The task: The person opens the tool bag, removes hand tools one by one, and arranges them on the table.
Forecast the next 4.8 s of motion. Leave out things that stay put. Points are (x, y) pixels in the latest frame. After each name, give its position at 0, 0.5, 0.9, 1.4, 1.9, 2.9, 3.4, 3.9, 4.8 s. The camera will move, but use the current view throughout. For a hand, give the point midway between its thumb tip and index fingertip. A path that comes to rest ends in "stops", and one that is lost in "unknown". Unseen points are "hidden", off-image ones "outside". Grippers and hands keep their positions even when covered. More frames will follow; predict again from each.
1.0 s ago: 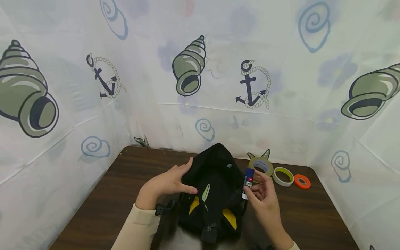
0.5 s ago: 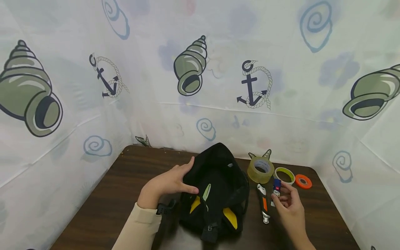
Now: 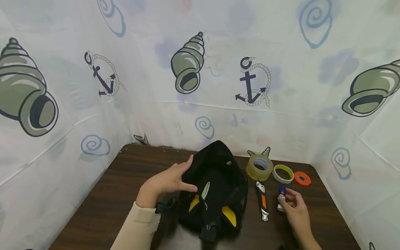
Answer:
right hand: (276, 192) (271, 195) (273, 194) (274, 194) (280, 190) (233, 171) (213, 164) (200, 160) (198, 184)

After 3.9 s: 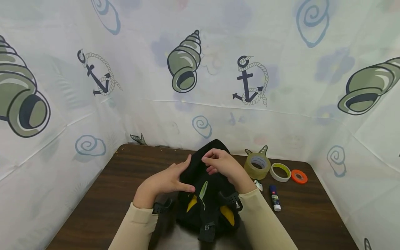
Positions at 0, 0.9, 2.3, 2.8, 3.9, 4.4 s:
light green scissors: (203, 192) (203, 192) (205, 190) (205, 191) (209, 175) (233, 173)
right hand: (198, 160) (196, 184) (204, 175) (205, 176) (204, 173) (225, 171)

